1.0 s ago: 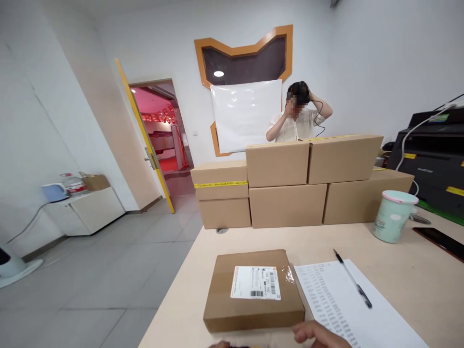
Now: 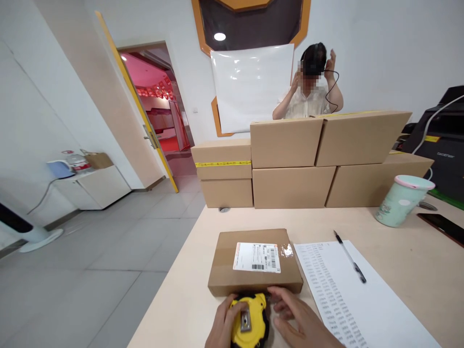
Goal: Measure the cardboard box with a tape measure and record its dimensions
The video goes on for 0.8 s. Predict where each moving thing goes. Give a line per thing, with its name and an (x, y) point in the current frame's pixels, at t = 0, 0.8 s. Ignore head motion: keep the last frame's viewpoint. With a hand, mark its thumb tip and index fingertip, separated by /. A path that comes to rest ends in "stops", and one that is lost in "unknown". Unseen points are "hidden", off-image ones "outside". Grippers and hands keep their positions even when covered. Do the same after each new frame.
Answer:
right hand: (275, 322)/(265, 293) (276, 297)/(277, 303)

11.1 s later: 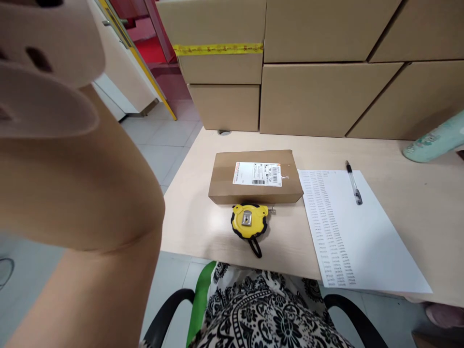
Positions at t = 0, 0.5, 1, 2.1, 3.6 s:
yellow and black tape measure: (249, 220) (249, 220) (249, 220) (250, 236) (185, 169)

